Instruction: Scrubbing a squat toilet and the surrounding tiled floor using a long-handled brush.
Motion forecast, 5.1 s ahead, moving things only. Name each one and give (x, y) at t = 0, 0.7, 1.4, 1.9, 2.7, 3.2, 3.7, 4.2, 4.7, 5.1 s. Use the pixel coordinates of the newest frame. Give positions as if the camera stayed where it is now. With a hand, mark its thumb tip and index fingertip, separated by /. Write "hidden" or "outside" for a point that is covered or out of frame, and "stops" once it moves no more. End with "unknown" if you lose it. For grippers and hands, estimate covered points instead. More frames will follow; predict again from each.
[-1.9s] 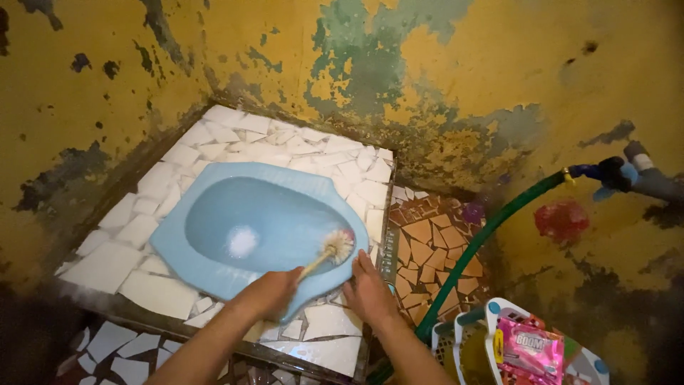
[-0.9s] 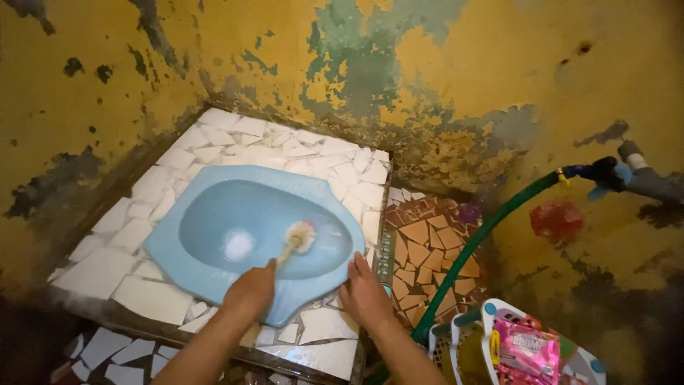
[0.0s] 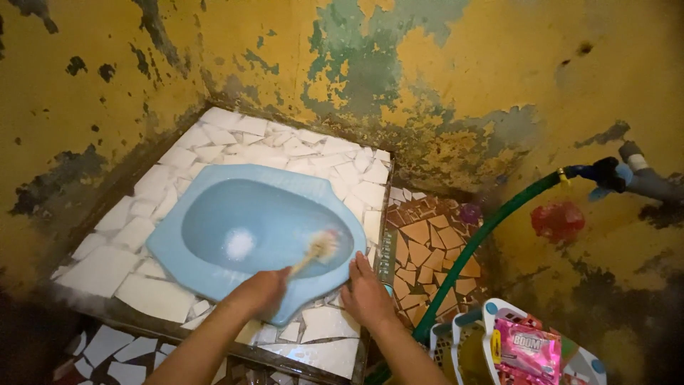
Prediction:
cream toilet brush: (311, 256) (298, 249) (294, 246) (296, 250) (300, 251) (316, 258) (304, 250) (292, 247) (311, 258) (305, 256)
left hand: (272, 290)/(290, 267) (263, 288)/(282, 262) (259, 287)/(277, 259) (262, 288)/(280, 263) (263, 289)/(282, 266) (275, 287)/(290, 266) (258, 288)/(280, 261) (251, 289)/(275, 257) (267, 286)/(285, 264) (263, 287)/(282, 264)

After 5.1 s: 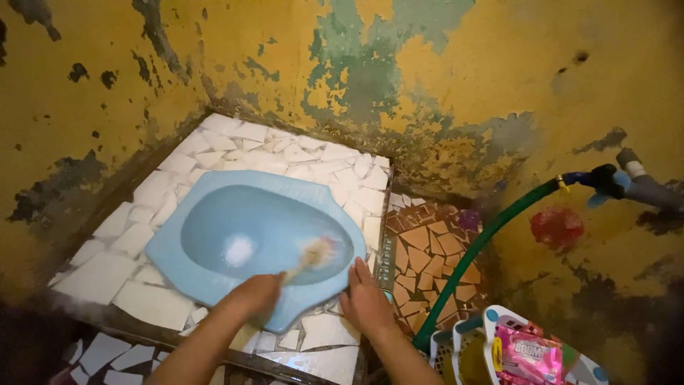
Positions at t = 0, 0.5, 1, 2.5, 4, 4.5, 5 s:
cream toilet brush: (306, 262) (317, 263) (297, 256) (304, 258) (304, 261) (291, 260) (313, 265)
left hand: (263, 293)/(282, 269) (279, 288)/(294, 274) (262, 291)/(280, 264) (267, 296)/(283, 270) (270, 298)/(285, 281) (259, 301)/(276, 268) (270, 295)/(291, 272)

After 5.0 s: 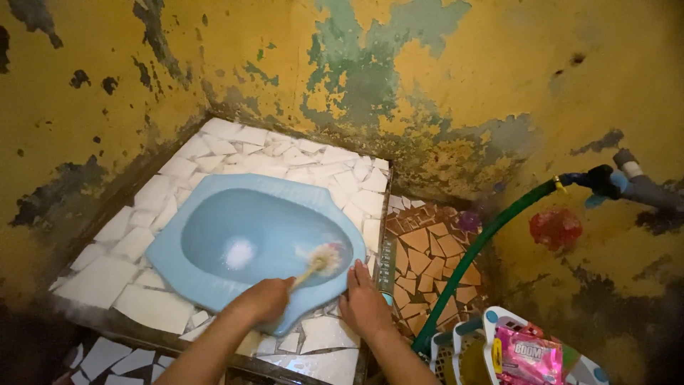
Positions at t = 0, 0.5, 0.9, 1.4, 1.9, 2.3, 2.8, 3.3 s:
cream toilet brush: (312, 268) (306, 267) (298, 266) (294, 266) (312, 270) (305, 268) (295, 264) (311, 271)

